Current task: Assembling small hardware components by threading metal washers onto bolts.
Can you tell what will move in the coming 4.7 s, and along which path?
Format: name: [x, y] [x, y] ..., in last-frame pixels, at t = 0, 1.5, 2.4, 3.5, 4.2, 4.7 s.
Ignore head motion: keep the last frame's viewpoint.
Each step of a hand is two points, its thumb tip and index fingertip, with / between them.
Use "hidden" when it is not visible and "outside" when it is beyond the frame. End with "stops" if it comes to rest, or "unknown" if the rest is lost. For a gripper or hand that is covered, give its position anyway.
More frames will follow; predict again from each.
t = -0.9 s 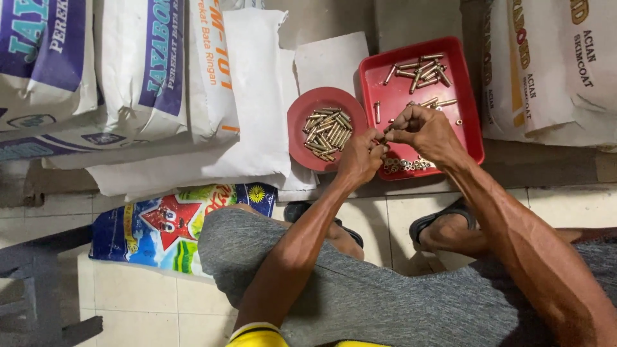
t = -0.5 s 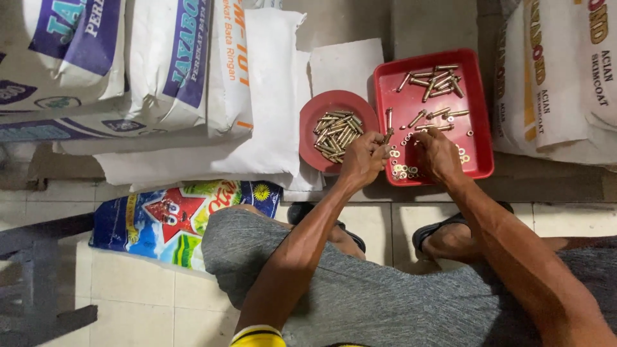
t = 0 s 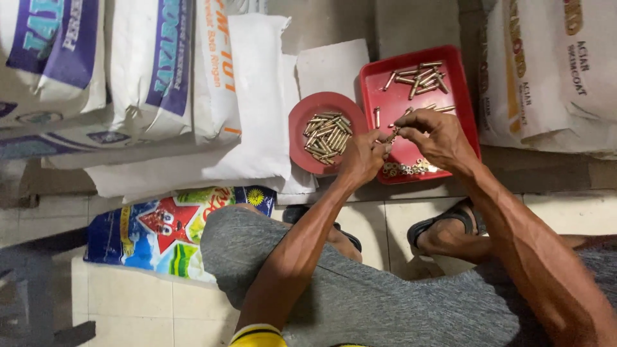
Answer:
brass-colored anchor bolt: [389, 139] [388, 138] [386, 133] hidden hidden [362, 122]
small metal washer: [396, 130] [395, 132] hidden hidden hidden [383, 127]
left hand: [389, 144]/[392, 138] [382, 150]/[383, 147] [387, 143]/[386, 143] [312, 102]/[313, 93] [338, 114]/[334, 112] [368, 126]/[366, 128]
right hand: [398, 129]/[395, 122] [415, 114]/[399, 126] [424, 109]/[409, 129] [362, 145]/[362, 144] [368, 130]/[365, 123] [386, 132]/[382, 119]

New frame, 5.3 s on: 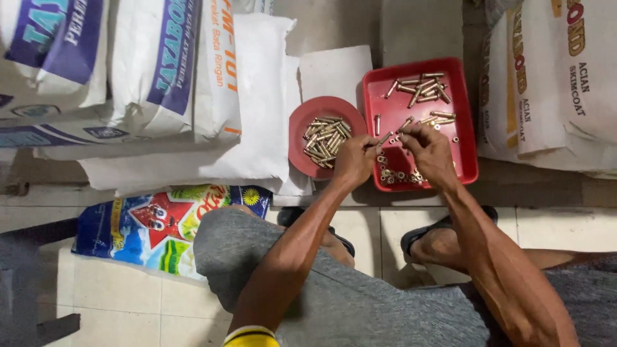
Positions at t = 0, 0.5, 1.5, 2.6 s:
brass-colored anchor bolt: [383, 140] [375, 135] [393, 147] [389, 148]
left hand: [377, 148]/[378, 143] [375, 145]/[374, 142] [389, 156]/[392, 151] [388, 154]/[393, 145]
right hand: [402, 137]/[399, 131] [393, 152]/[394, 152] [405, 134]/[407, 137] [398, 142]/[399, 136]

